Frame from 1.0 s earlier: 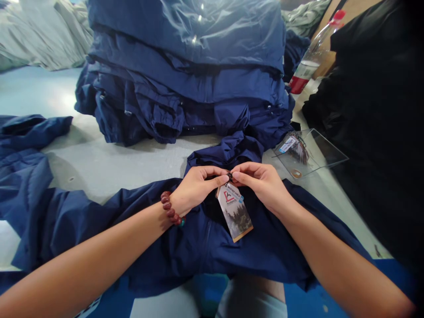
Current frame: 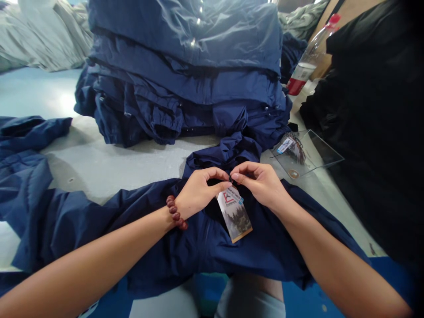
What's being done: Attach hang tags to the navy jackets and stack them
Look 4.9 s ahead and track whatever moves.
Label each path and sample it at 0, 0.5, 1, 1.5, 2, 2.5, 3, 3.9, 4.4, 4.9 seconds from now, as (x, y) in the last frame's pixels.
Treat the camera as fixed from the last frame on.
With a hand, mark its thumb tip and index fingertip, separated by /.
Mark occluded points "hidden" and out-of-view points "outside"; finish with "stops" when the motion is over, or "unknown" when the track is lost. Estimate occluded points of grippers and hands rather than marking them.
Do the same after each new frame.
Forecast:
navy hooded jacket: (212, 240) (212, 240) (212, 240) (212, 240) (212, 240) (209, 244) (199, 252) hidden hidden outside
forest-print hang tag set: (235, 214) (231, 213) (224, 214) (222, 217) (220, 219) (220, 214) (217, 220) (214, 189) (197, 91) hidden
left hand: (233, 184)/(230, 181) (229, 181)/(232, 176) (229, 180)/(234, 173) (231, 178)/(233, 178) (230, 178)/(235, 175) (193, 167)/(180, 162) (162, 184)/(166, 187) unknown
right hand: (232, 175)/(232, 177) (234, 170)/(234, 173) (239, 166)/(239, 171) (234, 170)/(236, 175) (234, 169)/(235, 174) (243, 164)/(253, 172) (256, 198)/(255, 194) unknown

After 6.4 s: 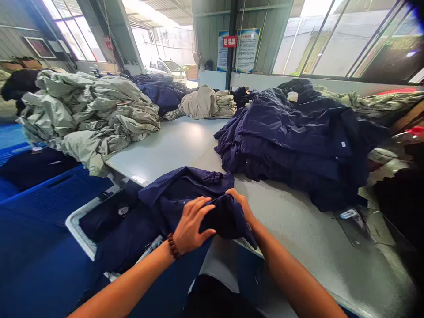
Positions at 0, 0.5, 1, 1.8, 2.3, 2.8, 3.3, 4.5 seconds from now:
navy hooded jacket: (189, 199) (259, 233) (304, 258) (275, 243) (281, 240) (269, 244) (281, 242) (281, 239)
left hand: (215, 230)/(213, 207) (219, 190)/(217, 185) (236, 172)/(229, 160) (237, 206)/(236, 201) (266, 202)/(264, 204) (270, 227)/(259, 218) (279, 225)/(266, 229) (269, 212)/(269, 197)
right hand: (227, 201)/(223, 199) (305, 238)/(299, 233) outside/(374, 275) (419, 288)/outside (332, 234)/(322, 231) (294, 241)/(303, 243) (312, 237)/(313, 241) (366, 212)/(393, 206)

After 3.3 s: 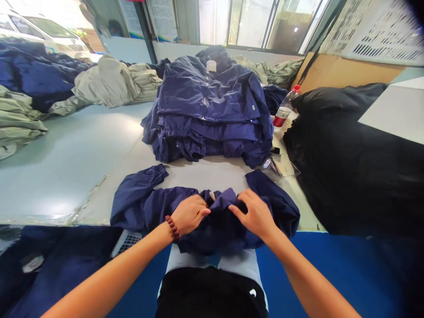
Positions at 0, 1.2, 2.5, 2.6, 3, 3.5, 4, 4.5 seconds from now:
left hand: (210, 206)/(202, 215) (209, 194)/(207, 180) (209, 196)/(208, 183) (208, 196)/(207, 183) (220, 171)/(220, 165) (221, 179)/(217, 181) (223, 189)/(220, 185) (223, 186)/(221, 185)
right hand: (236, 204)/(239, 206) (272, 165)/(285, 155) (228, 171)/(227, 177) (227, 174)/(227, 173) (229, 173)/(229, 169) (231, 174)/(231, 174) stops

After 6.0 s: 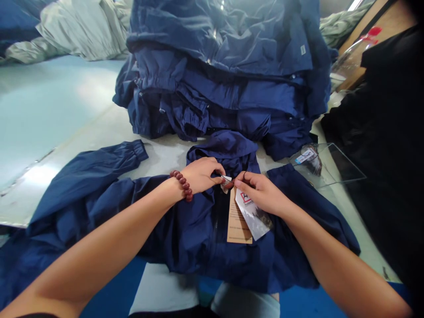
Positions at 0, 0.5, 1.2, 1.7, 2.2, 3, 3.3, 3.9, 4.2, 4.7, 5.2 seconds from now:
forest-print hang tag set: (247, 215) (247, 210) (249, 225) (250, 230) (250, 232) (246, 228) (245, 226) (245, 223) (244, 216) (243, 222) (245, 222)
left hand: (223, 179)/(224, 177) (226, 187)/(225, 188) (222, 180)/(222, 182) (226, 178)/(226, 180) (224, 185)/(227, 180) (217, 178)/(225, 183) (217, 182)/(222, 184) (220, 178)/(223, 180) (227, 167)/(226, 167) (241, 181)/(244, 178) (224, 190)/(233, 183)
right hand: (235, 183)/(234, 191) (239, 176)/(240, 184) (242, 191)/(251, 194) (247, 195)/(256, 197) (248, 197)/(259, 197) (237, 190)/(240, 196) (236, 189)/(239, 196) (234, 186)/(234, 192) (237, 179)/(232, 180) (233, 183)/(237, 189) (235, 180)/(234, 184)

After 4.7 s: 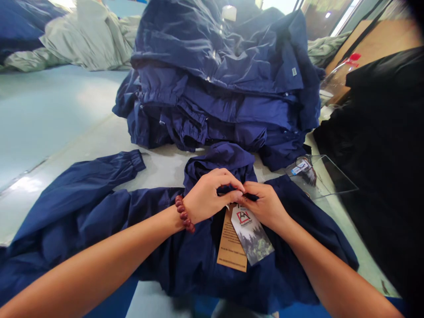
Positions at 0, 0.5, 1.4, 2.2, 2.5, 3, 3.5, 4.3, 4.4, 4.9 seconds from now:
forest-print hang tag set: (244, 237) (246, 236) (236, 225) (219, 221) (215, 221) (211, 220) (212, 219) (211, 217) (211, 216) (209, 218)
left hand: (241, 193)/(244, 190) (224, 201)/(233, 194) (237, 205)/(224, 201) (233, 196)/(226, 195) (230, 200)/(227, 196) (237, 190)/(237, 190) (235, 192)/(233, 196) (234, 187)/(230, 192) (233, 188)/(229, 192) (230, 190)/(230, 192)
right hand: (233, 195)/(236, 201) (235, 191)/(234, 195) (239, 181)/(239, 186) (236, 185)/(231, 187) (240, 180)/(234, 183) (240, 184)/(233, 185) (242, 181)/(237, 181) (246, 178)/(244, 179) (246, 178)/(244, 179) (245, 182)/(243, 181)

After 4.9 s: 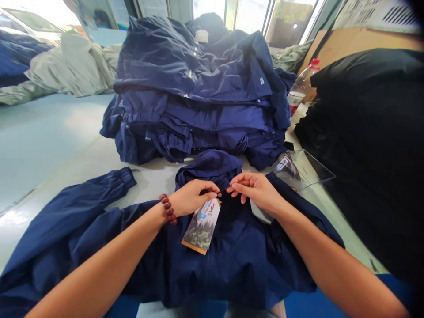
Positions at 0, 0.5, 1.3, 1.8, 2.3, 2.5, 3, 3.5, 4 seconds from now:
forest-print hang tag set: (201, 225) (205, 223) (205, 224) (206, 224) (206, 224) (206, 224) (206, 225) (210, 221) (211, 222)
left hand: (219, 195)/(221, 197) (224, 191)/(224, 196) (225, 190)/(225, 194) (224, 190)/(225, 195) (224, 189)/(226, 194) (224, 188)/(225, 193) (226, 189)/(227, 193) (226, 192)/(230, 185) (224, 193)/(226, 193)
right hand: (232, 185)/(231, 185) (229, 189)/(226, 189) (230, 189)/(228, 189) (232, 184)/(228, 184) (235, 182)/(232, 179) (236, 187)/(230, 183) (234, 187)/(227, 186) (228, 189)/(230, 193) (227, 195)/(229, 199)

